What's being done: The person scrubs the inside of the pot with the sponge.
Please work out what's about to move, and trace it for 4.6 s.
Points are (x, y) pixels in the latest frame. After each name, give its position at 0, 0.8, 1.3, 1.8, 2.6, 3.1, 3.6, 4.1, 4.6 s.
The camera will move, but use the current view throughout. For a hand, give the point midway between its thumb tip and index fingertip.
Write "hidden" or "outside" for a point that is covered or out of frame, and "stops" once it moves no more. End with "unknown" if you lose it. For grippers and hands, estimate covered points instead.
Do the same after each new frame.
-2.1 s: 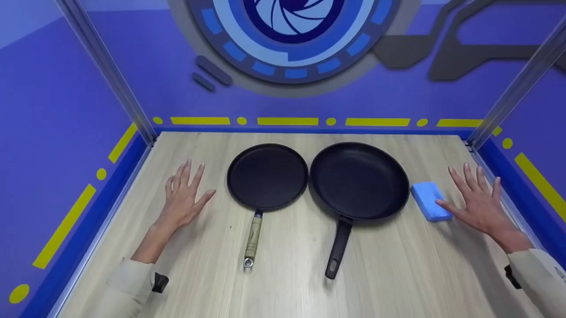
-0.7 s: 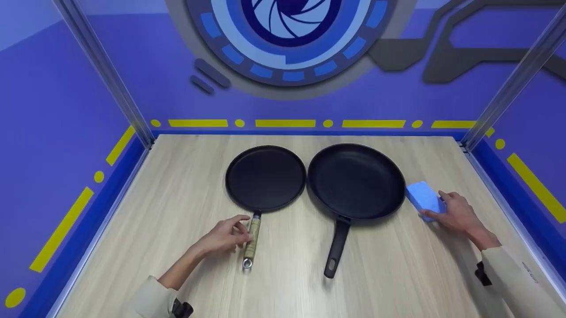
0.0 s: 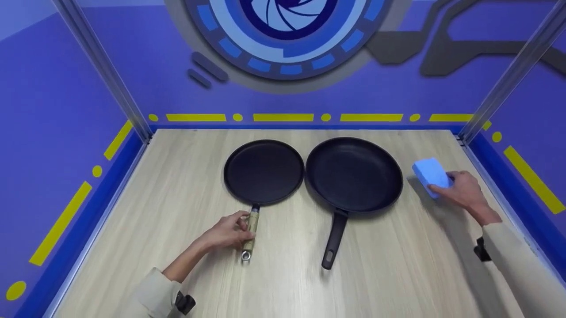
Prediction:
blue sponge: (432, 177) (376, 136) (316, 158) (283, 180) (253, 187) (252, 186) (250, 185) (240, 176) (254, 153)
right hand: (439, 184) (385, 144) (325, 163) (290, 182) (259, 193) (255, 192) (254, 192) (243, 183) (255, 161)

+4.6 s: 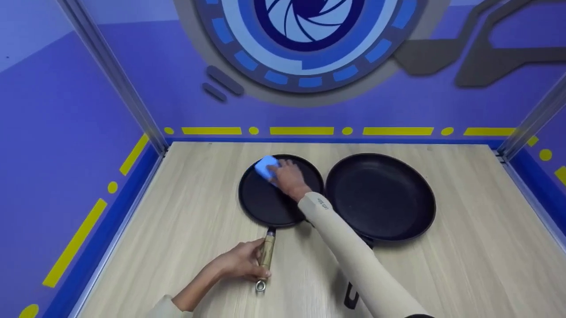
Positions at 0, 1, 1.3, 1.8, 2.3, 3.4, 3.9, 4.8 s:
blue sponge: (270, 170) (295, 196) (285, 206) (283, 207) (283, 207) (282, 205) (282, 205) (277, 203)
right hand: (271, 178) (299, 205) (290, 213) (289, 215) (287, 215) (287, 212) (287, 213) (280, 211)

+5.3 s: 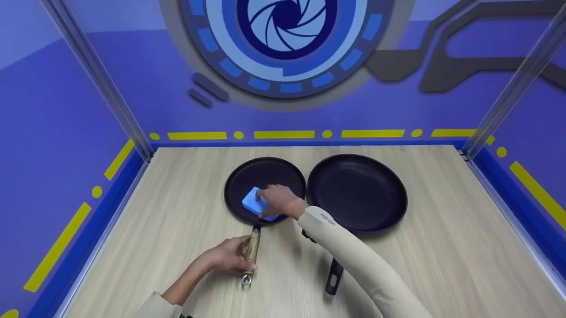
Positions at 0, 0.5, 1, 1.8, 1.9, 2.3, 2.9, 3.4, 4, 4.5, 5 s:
blue sponge: (259, 204) (255, 208) (254, 208) (254, 208) (255, 208) (245, 199) (256, 171) (281, 173) (278, 195) (264, 202) (248, 190)
right hand: (262, 212) (259, 215) (259, 215) (258, 216) (260, 215) (249, 206) (261, 178) (286, 183) (281, 203) (268, 210) (254, 196)

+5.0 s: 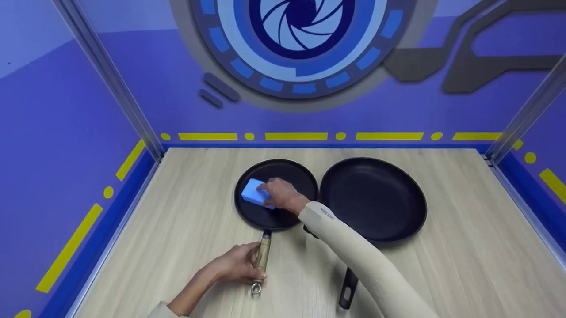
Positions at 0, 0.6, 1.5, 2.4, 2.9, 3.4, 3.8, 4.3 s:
blue sponge: (258, 193) (289, 181) (279, 208) (290, 195) (273, 211) stops
right hand: (265, 200) (297, 190) (285, 215) (297, 199) (281, 215) stops

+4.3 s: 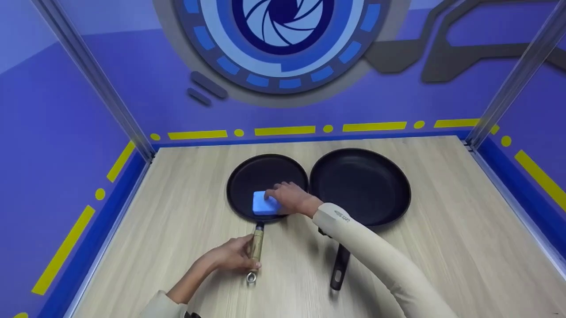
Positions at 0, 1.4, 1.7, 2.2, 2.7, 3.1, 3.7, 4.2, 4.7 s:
blue sponge: (269, 203) (266, 166) (281, 169) (275, 200) (264, 203) (251, 197) (247, 174) (250, 178) (252, 201)
right hand: (274, 208) (272, 170) (287, 177) (281, 208) (269, 208) (255, 204) (253, 180) (254, 183) (256, 210)

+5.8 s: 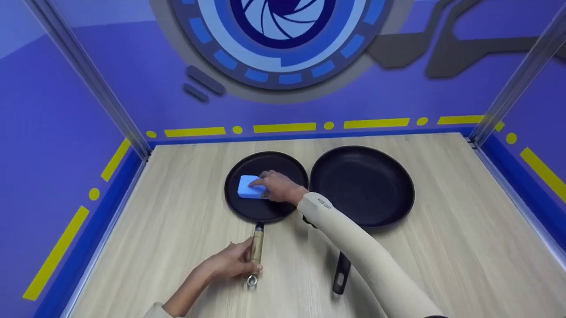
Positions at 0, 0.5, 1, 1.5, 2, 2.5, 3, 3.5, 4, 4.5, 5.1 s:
blue sponge: (254, 186) (258, 176) (261, 189) (261, 198) (265, 165) (262, 179) (265, 199) (266, 204) (266, 197) (278, 166) (285, 182)
right hand: (259, 195) (264, 183) (267, 197) (265, 206) (267, 172) (267, 185) (271, 206) (273, 210) (274, 204) (283, 176) (287, 188)

